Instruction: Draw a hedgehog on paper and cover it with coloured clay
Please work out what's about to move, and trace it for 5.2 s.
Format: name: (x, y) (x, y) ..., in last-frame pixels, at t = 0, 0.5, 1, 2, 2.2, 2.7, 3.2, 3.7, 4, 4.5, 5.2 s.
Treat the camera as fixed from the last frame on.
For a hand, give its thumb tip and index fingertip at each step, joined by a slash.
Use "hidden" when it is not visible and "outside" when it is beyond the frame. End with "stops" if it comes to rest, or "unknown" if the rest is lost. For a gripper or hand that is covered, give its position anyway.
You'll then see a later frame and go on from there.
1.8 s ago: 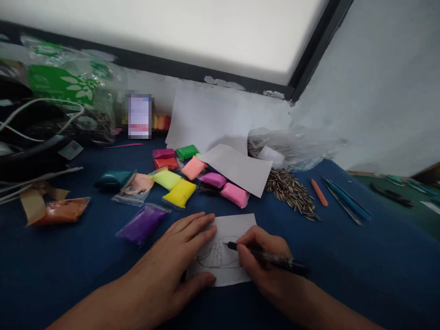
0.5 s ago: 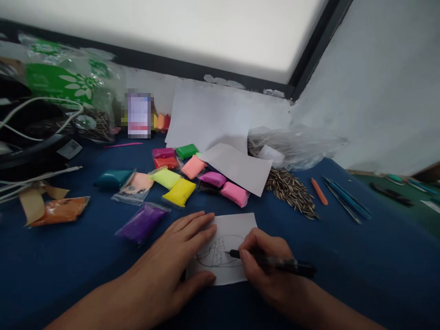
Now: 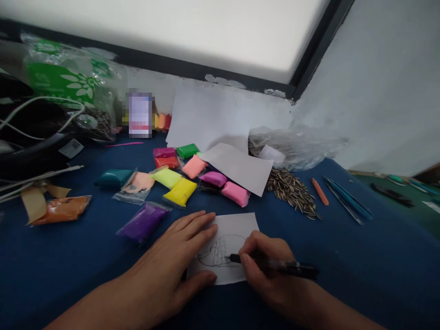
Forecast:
black pen: (273, 265) (274, 267) (274, 250) (277, 252) (273, 255) (273, 258) (274, 261) (275, 262) (276, 268) (281, 250) (273, 247)
right hand: (243, 253)/(248, 268) (244, 257)/(251, 272) (245, 237)/(246, 249) (246, 240)/(250, 255) (243, 243)/(247, 256) (245, 244)/(249, 259) (245, 248)/(251, 262) (247, 252)/(252, 266) (247, 261)/(255, 274) (252, 237)/(255, 252) (246, 236)/(251, 250)

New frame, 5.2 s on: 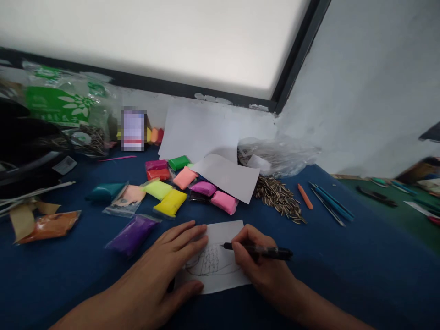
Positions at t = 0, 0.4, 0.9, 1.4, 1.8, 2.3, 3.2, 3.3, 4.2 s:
black pen: (256, 250) (257, 252) (260, 255) (259, 255) (260, 257) (260, 260) (261, 265) (261, 267) (266, 249)
right hand: (231, 241)/(236, 254) (232, 243)/(238, 256) (233, 245)/(239, 258) (234, 247)/(240, 260) (233, 251)/(240, 263) (235, 254)/(242, 265) (236, 260)/(243, 272) (235, 263)/(241, 274) (239, 241)/(246, 255)

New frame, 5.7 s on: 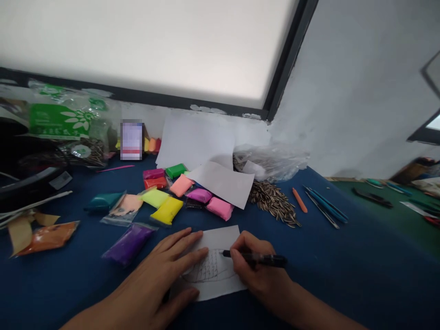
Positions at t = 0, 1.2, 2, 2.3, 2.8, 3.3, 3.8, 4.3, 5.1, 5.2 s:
black pen: (254, 258) (254, 262) (256, 264) (257, 266) (258, 269) (260, 257) (258, 258) (261, 258) (260, 263) (259, 263)
right hand: (232, 250)/(237, 263) (230, 257)/(237, 268) (232, 258)/(239, 270) (232, 262)/(240, 274) (232, 267)/(240, 276) (237, 246)/(242, 262) (234, 248)/(239, 262) (237, 248)/(242, 264) (235, 256)/(242, 270) (235, 257)/(242, 269)

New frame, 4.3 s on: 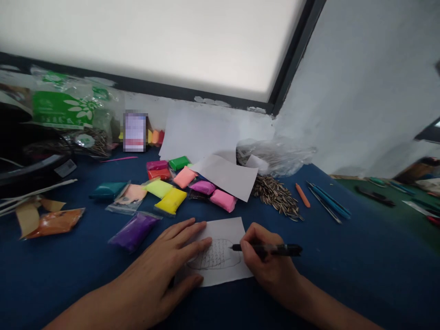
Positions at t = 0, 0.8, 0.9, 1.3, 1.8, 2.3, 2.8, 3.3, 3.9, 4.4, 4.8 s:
right hand: (242, 239)/(246, 253) (240, 246)/(246, 259) (240, 247)/(247, 258) (239, 251)/(247, 262) (241, 253)/(251, 264) (244, 238)/(249, 251) (243, 240)/(249, 252) (244, 243)/(249, 255) (246, 247)/(252, 258) (245, 250)/(251, 260) (245, 251)/(252, 262)

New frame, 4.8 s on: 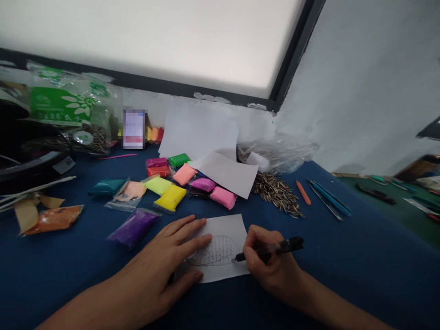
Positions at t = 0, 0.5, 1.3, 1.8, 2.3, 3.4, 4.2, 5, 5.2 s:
black pen: (268, 250) (272, 248) (270, 244) (269, 245) (271, 245) (271, 246) (274, 233) (270, 241) (271, 241)
right hand: (245, 248)/(252, 258) (245, 243)/(254, 255) (244, 237)/(252, 247) (245, 238)/(253, 249) (245, 240)/(253, 251) (248, 243)/(257, 254) (254, 227)/(257, 243) (249, 233)/(256, 249) (249, 235)/(257, 250)

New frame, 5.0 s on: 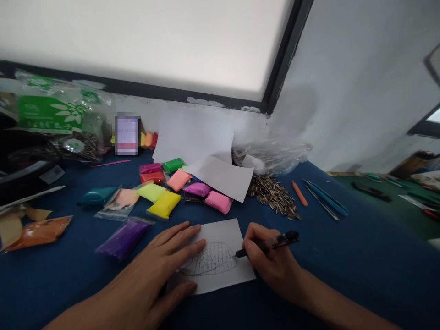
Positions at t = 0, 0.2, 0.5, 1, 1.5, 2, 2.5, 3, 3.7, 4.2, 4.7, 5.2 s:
black pen: (265, 246) (267, 246) (266, 248) (269, 239) (264, 231) (263, 229) (266, 236) (264, 237) (264, 239) (269, 236) (264, 239) (265, 239)
right hand: (244, 239)/(252, 255) (245, 240)/(252, 255) (244, 244)/(254, 259) (249, 235)/(256, 250) (248, 222)/(248, 241) (246, 232)/(255, 244) (245, 237)/(250, 249) (243, 239)/(248, 250) (243, 242)/(249, 253) (247, 239)/(254, 251) (244, 241)/(249, 254) (244, 241)/(249, 254)

